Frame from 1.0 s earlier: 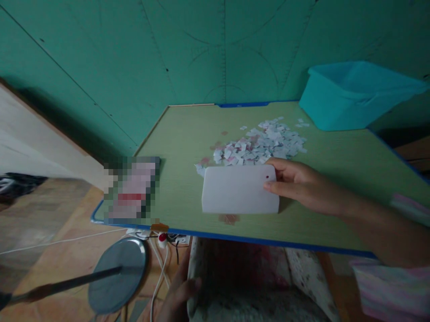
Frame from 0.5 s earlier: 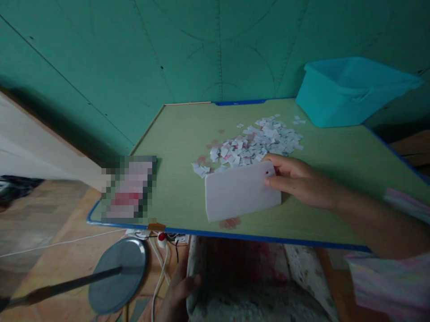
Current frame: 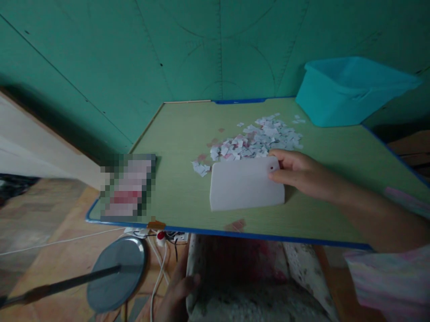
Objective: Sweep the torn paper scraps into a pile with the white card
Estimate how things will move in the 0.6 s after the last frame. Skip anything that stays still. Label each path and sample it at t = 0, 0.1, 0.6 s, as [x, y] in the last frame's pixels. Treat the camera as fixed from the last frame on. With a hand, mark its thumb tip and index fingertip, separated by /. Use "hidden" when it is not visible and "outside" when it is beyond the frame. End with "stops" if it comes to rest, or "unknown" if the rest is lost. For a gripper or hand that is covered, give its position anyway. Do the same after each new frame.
white card: [247, 183] [244, 190] [242, 199]
right hand: [264, 176]/[271, 174] [262, 182]/[268, 179] [261, 193]/[265, 190]

